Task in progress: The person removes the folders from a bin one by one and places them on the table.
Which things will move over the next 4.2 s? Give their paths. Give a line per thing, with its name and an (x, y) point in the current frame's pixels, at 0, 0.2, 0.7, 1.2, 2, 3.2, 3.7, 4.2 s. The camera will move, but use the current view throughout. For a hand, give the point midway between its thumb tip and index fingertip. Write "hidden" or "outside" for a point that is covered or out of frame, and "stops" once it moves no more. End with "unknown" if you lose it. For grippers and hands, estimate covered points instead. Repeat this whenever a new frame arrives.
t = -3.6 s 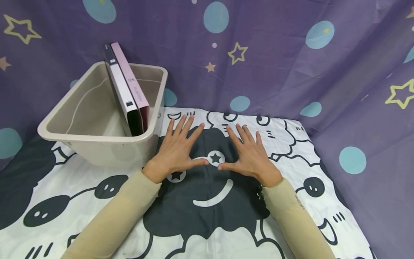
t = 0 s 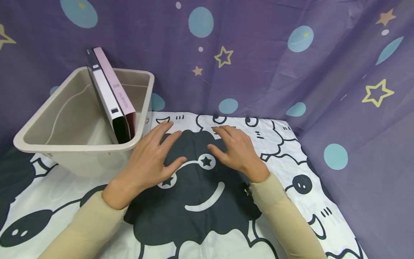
left hand: (178, 145) (178, 147) (177, 150) (170, 148) (139, 137) (88, 133) (77, 131) (68, 129)
right hand: (206, 138) (204, 136) (197, 133) (190, 130) (185, 122) (176, 116) (170, 112) (166, 110)

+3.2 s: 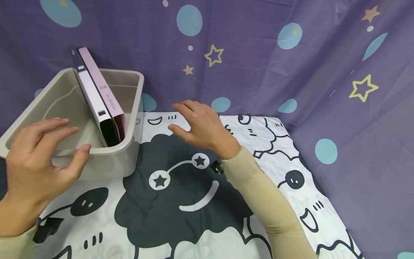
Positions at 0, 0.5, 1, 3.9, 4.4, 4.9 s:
left hand: (74, 137) (62, 135) (53, 133) unknown
right hand: (166, 117) (161, 113) (156, 111) (132, 106) (128, 102) (119, 100)

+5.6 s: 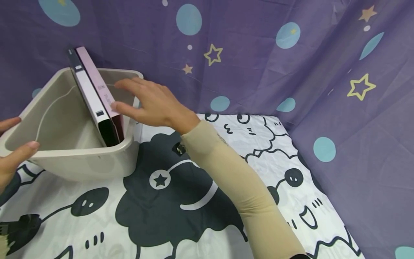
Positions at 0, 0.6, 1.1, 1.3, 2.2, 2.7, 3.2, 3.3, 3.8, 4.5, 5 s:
pink folder: (103, 88) (100, 89) (100, 89) (100, 89) (106, 90) (107, 90) (106, 91) (108, 91) (112, 91) (113, 93) (115, 94)
right hand: (110, 96) (101, 101) (98, 100) (96, 99) (100, 98) (100, 97) (99, 99) (100, 99) (106, 101) (111, 101) (118, 95)

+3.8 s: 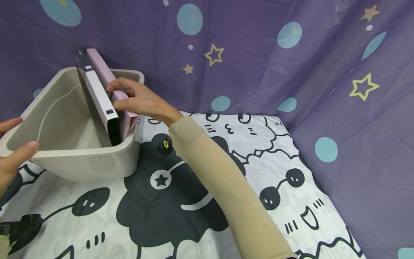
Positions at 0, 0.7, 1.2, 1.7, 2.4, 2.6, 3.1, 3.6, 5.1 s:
pink folder: (113, 90) (114, 91) (116, 93) (116, 94) (120, 92) (120, 91) (120, 91) (122, 90) (125, 88)
right hand: (107, 100) (112, 99) (119, 93) (118, 96) (128, 89) (125, 88) (125, 88) (131, 84) (136, 80)

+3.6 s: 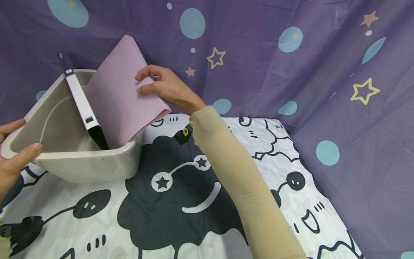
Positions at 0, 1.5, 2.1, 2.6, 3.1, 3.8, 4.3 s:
pink folder: (124, 92) (128, 91) (131, 88) (137, 88) (142, 87) (149, 88) hidden
right hand: (133, 86) (139, 82) (146, 77) (153, 77) (159, 76) (171, 77) unknown

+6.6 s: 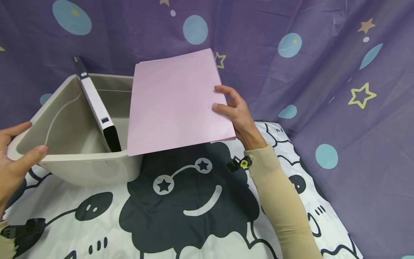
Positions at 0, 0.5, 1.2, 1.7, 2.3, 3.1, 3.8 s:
pink folder: (179, 104) (180, 108) (190, 114) (190, 120) (192, 125) (191, 132) (189, 134)
right hand: (210, 97) (212, 102) (219, 109) (219, 115) (219, 122) (217, 128) (214, 130)

